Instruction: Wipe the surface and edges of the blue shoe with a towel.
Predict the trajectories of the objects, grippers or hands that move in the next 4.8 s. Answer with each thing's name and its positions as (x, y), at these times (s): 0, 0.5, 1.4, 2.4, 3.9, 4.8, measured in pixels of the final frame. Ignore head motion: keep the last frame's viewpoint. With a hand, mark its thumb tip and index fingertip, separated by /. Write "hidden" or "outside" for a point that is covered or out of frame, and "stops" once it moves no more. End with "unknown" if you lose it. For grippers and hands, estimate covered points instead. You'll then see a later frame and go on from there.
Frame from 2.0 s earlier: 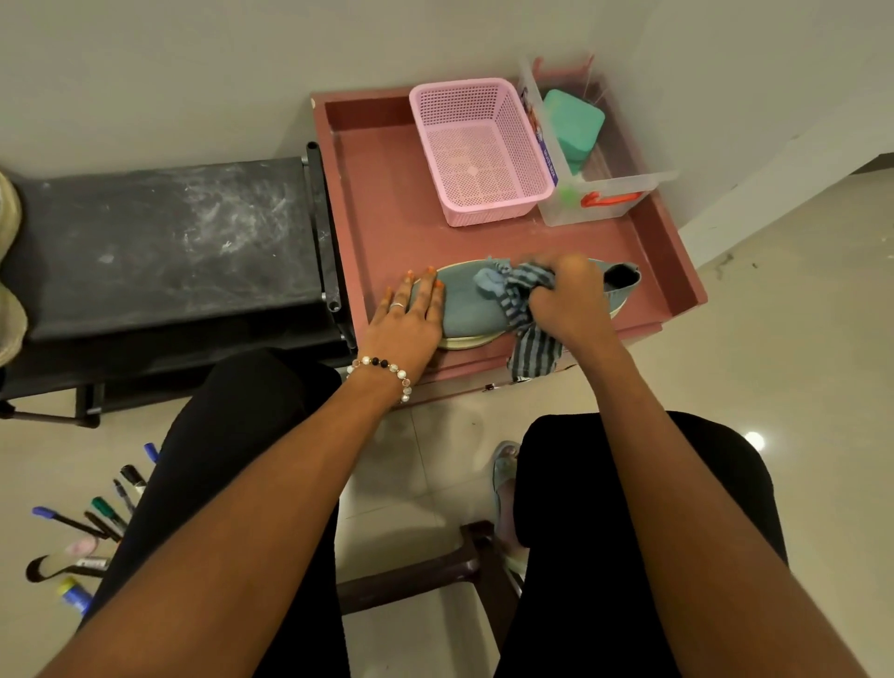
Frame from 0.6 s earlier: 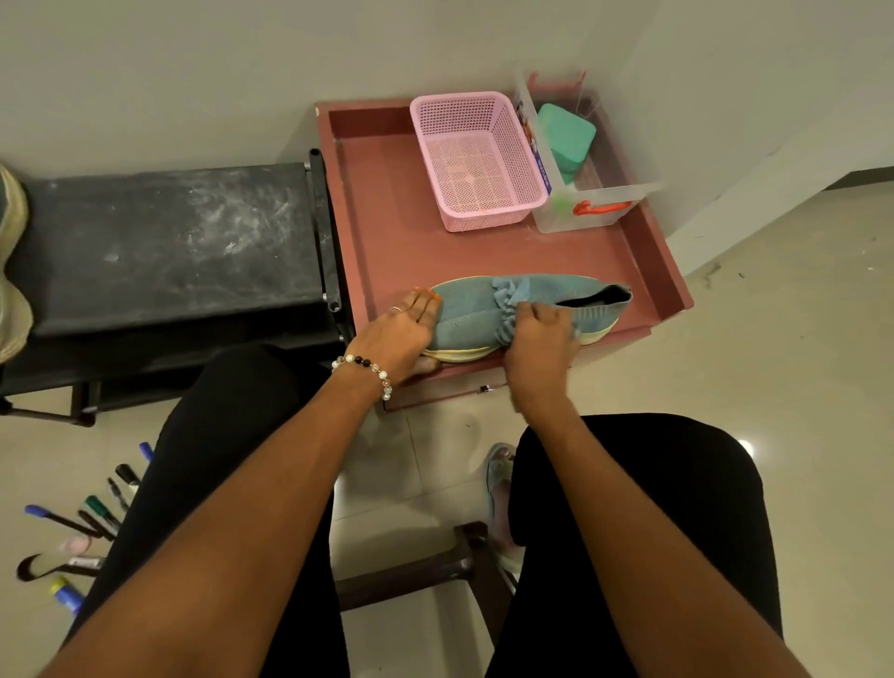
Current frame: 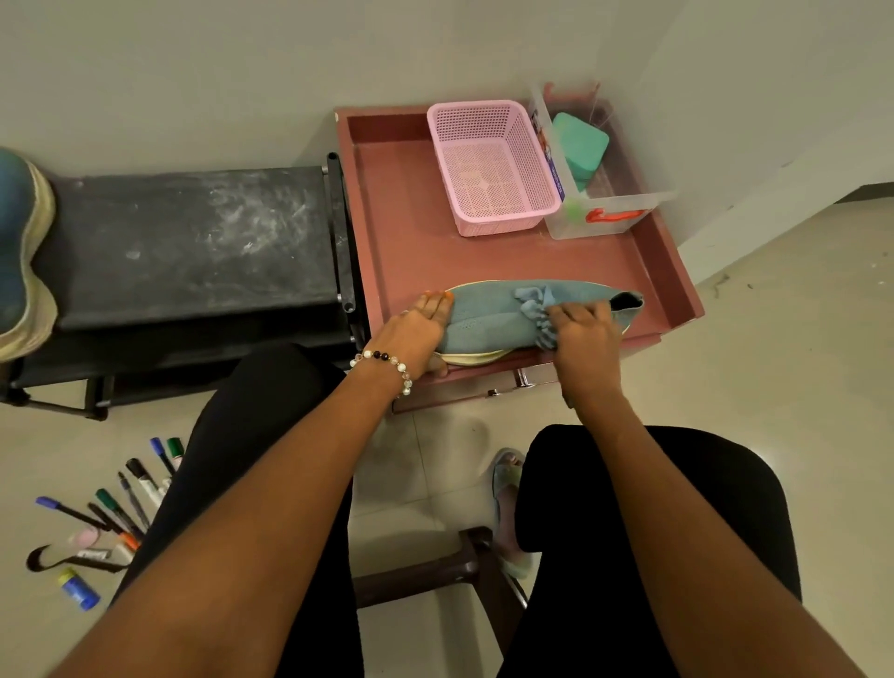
blue striped towel: (539, 313) (451, 348) (454, 357) (540, 314) (466, 342) (557, 317)
left hand: (444, 364)/(447, 286) (429, 329)/(444, 277) (429, 338)/(445, 280) (444, 351)/(444, 291) (431, 335)/(448, 293) (488, 349)/(510, 306)
right hand: (563, 352)/(558, 321) (461, 360)/(450, 325) (469, 376)/(454, 337) (555, 351)/(558, 333) (474, 360)/(469, 341) (558, 356)/(558, 319)

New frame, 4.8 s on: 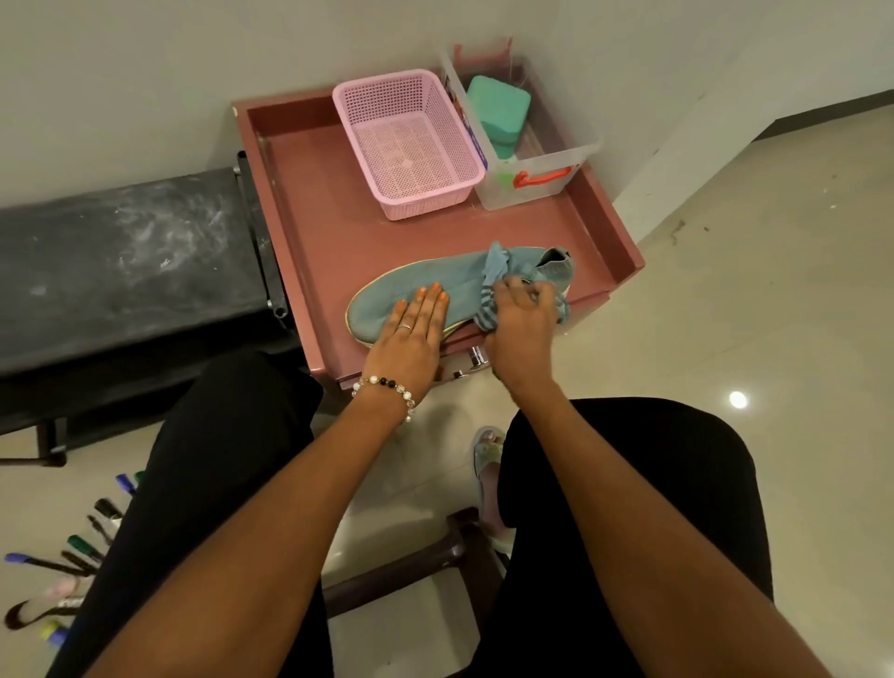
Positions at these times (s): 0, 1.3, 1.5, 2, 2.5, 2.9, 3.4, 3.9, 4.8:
blue striped towel: (494, 291) (491, 284) (450, 308) (484, 280) (500, 282) (455, 300) (446, 308) (500, 283) (456, 319)
left hand: (426, 334)/(442, 286) (421, 365)/(435, 289) (428, 363)/(440, 298) (426, 373)/(434, 290) (422, 366)/(434, 289) (430, 380)/(434, 290) (436, 372)/(434, 289) (410, 370)/(434, 290) (415, 357)/(433, 289)
right hand: (500, 331)/(496, 293) (498, 315)/(499, 299) (458, 326)/(453, 307) (479, 314)/(484, 294) (521, 305)/(507, 280) (468, 324)/(452, 303) (456, 332)/(453, 310) (497, 318)/(497, 296) (463, 338)/(444, 303)

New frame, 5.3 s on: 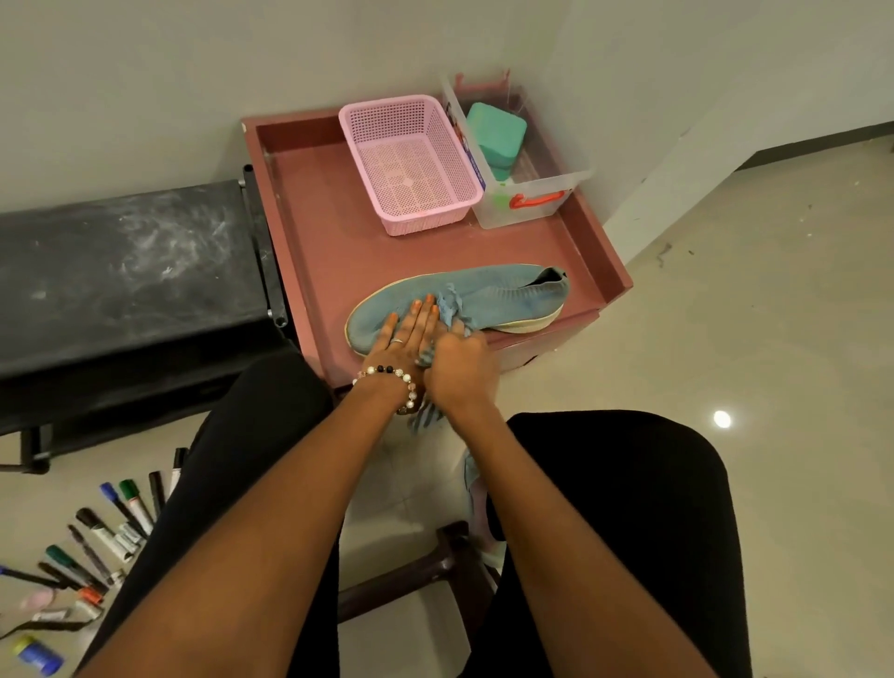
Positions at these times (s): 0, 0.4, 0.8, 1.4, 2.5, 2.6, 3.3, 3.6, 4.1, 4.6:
blue striped towel: (440, 330) (509, 303) (521, 371) (539, 327) (538, 309) (522, 306) (518, 316) (531, 303) (535, 303) (586, 326)
left hand: (428, 368)/(431, 303) (405, 365)/(432, 303) (415, 353)/(437, 300) (452, 351)/(483, 294) (453, 363)/(481, 297) (453, 366)/(479, 298) (462, 386)/(478, 299) (468, 393)/(479, 300) (468, 393)/(479, 298) (485, 334)/(484, 283)
right hand: (439, 354)/(437, 326) (532, 328)/(515, 306) (540, 351)/(497, 331) (562, 324)/(575, 292) (567, 320)/(543, 295) (532, 321)/(517, 304) (530, 326)/(507, 299) (534, 322)/(522, 308) (543, 325)/(533, 313) (599, 306)/(591, 300)

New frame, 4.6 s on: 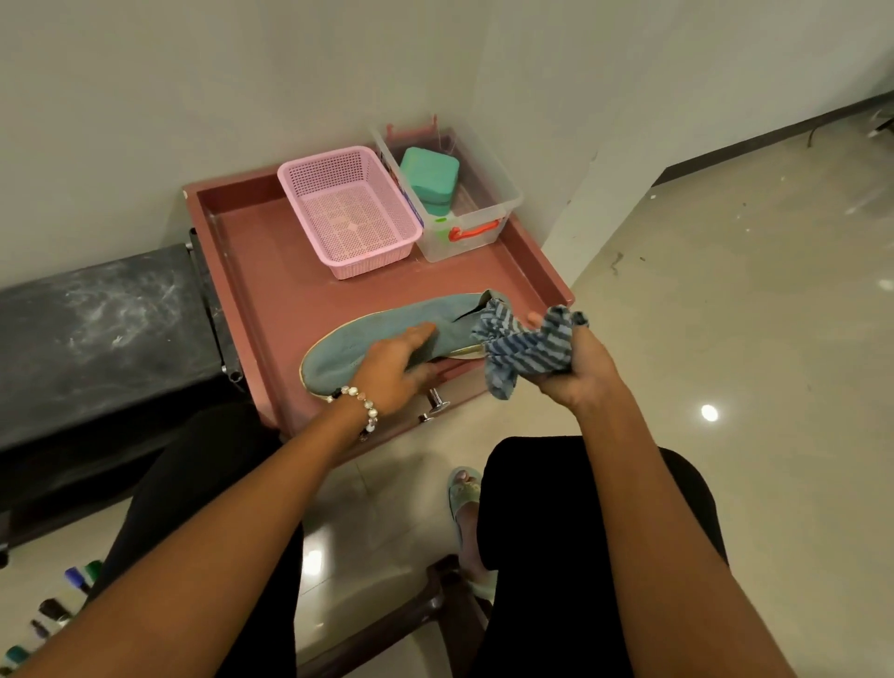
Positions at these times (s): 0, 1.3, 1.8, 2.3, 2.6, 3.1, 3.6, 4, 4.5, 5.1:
blue striped towel: (525, 345) (428, 347) (434, 371) (444, 364) (508, 388) (480, 320) (479, 320) (472, 324) (468, 343) (485, 306)
left hand: (434, 364)/(428, 315) (400, 306)/(372, 278) (428, 357)/(401, 299) (396, 331)/(378, 305) (390, 347)/(377, 331) (419, 365)/(429, 315) (416, 368)/(427, 314) (417, 370)/(426, 314) stops
right hand: (535, 325)/(526, 320) (433, 375)/(426, 351) (463, 364)/(431, 347) (452, 351)/(440, 352) (509, 370)/(516, 369) (473, 371)/(470, 347) (473, 367)/(466, 347) (460, 355)/(456, 336) (494, 354)/(475, 336) (471, 344)/(474, 306)

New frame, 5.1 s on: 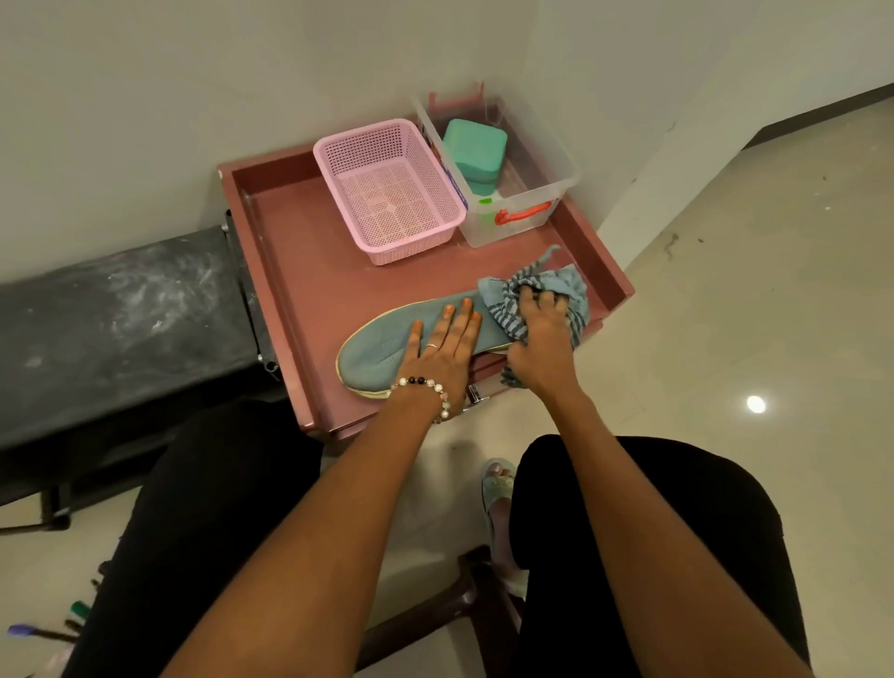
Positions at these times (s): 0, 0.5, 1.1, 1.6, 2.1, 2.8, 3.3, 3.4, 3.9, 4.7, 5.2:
blue striped towel: (534, 299) (530, 298) (525, 308) (543, 289) (505, 312) (529, 300) (526, 307) (513, 311) (562, 281) (518, 305) (588, 301)
left hand: (453, 373)/(472, 308) (455, 381)/(472, 307) (458, 382)/(470, 308) (447, 377)/(473, 308) (458, 392)/(468, 316) (454, 387)/(471, 310) (453, 381)/(469, 313) (458, 387)/(466, 321) (455, 381)/(472, 310) (459, 389)/(467, 318) (400, 411)/(409, 318)
right hand: (517, 342)/(521, 298) (515, 329)/(535, 285) (491, 339)/(520, 289) (556, 318)/(564, 289) (533, 321)/(510, 310) (524, 345)/(519, 309) (508, 335)/(505, 304) (507, 343)/(494, 318) (550, 287)/(547, 273) (510, 333)/(488, 308) (609, 307)/(619, 275)

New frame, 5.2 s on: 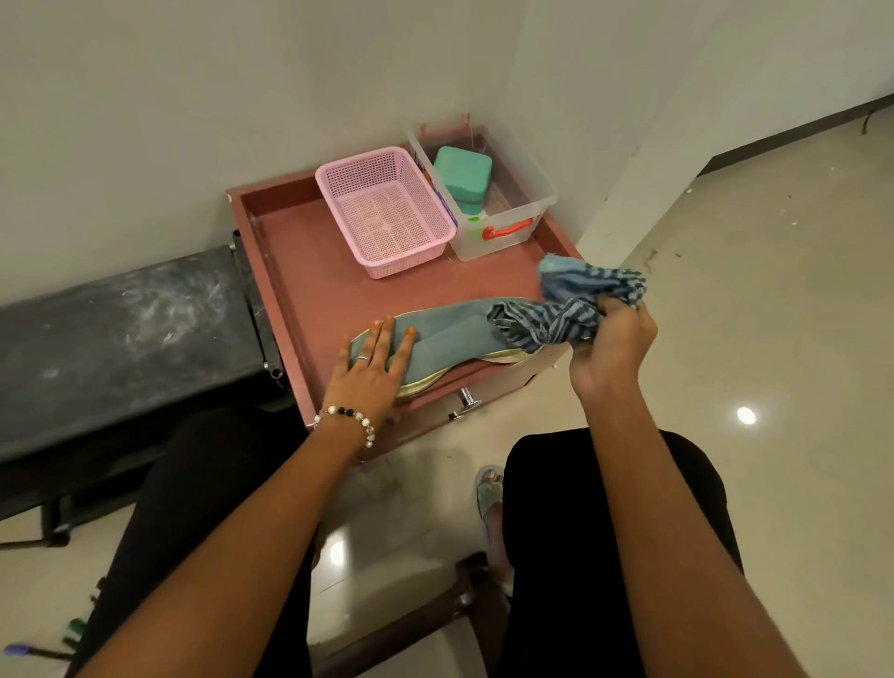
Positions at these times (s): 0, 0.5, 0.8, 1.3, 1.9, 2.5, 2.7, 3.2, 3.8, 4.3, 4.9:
blue slip-on shoe: (447, 341) (450, 335) (440, 337) (427, 328) (421, 316) (423, 315) (420, 314) (421, 315) (426, 318) (423, 308) (427, 309)
blue striped towel: (567, 303) (527, 326) (537, 290) (455, 307) (456, 302) (460, 291) (445, 305) (460, 291) (451, 304) (452, 302) (487, 295)
left hand: (399, 411)/(406, 324) (382, 385)/(405, 326) (383, 395)/(396, 324) (392, 374)/(364, 300) (390, 363)/(350, 290) (384, 362)/(350, 286) (372, 362)/(344, 282) (380, 364)/(346, 282) (378, 365)/(354, 284) (391, 343)/(398, 289) (414, 364)/(407, 300)
right hand: (586, 307)/(593, 279) (542, 299)/(538, 299) (518, 292)/(540, 270) (479, 385)/(447, 316) (476, 363)/(455, 299) (478, 351)/(456, 291) (425, 361)/(422, 295) (482, 359)/(461, 306) (496, 370)/(455, 321) (462, 367)/(436, 313) (471, 351)/(464, 303)

